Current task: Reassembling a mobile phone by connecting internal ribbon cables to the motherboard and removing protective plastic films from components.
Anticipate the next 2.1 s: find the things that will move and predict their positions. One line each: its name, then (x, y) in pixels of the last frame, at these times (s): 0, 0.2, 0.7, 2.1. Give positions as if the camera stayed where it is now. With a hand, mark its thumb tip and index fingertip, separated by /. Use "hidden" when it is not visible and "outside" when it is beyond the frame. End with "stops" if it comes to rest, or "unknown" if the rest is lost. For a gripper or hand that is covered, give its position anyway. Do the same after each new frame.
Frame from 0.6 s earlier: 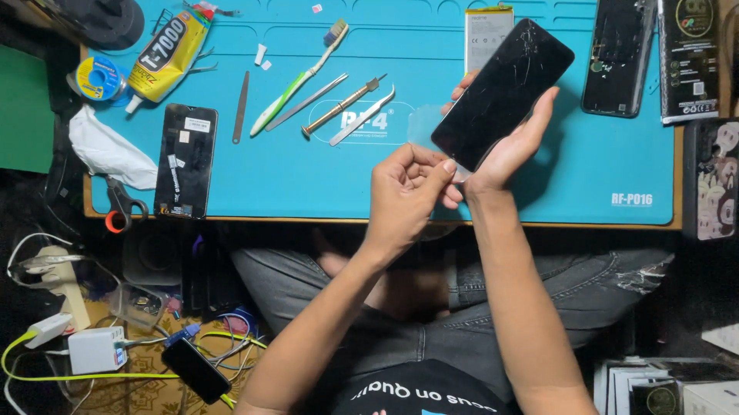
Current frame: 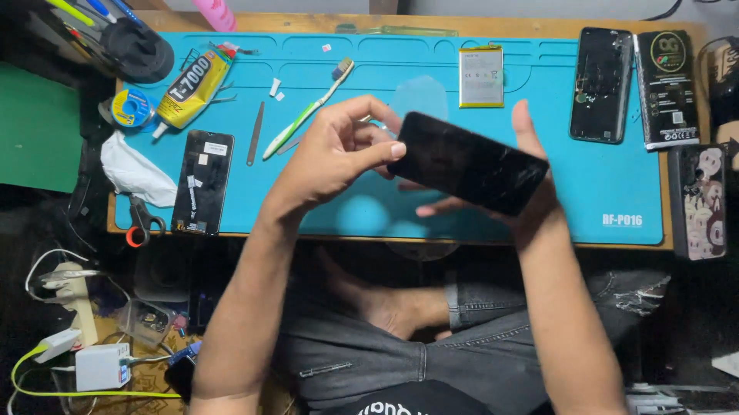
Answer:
black smartphone with cracked screen: (469, 164) (448, 182) (450, 176) (466, 160)
left hand: (402, 150)/(401, 128) (399, 158)/(407, 142) (395, 133)/(399, 130) (420, 131)/(422, 132)
right hand: (526, 96)/(423, 121) (470, 136)/(419, 176) (478, 138)/(424, 162) (506, 129)/(452, 130)

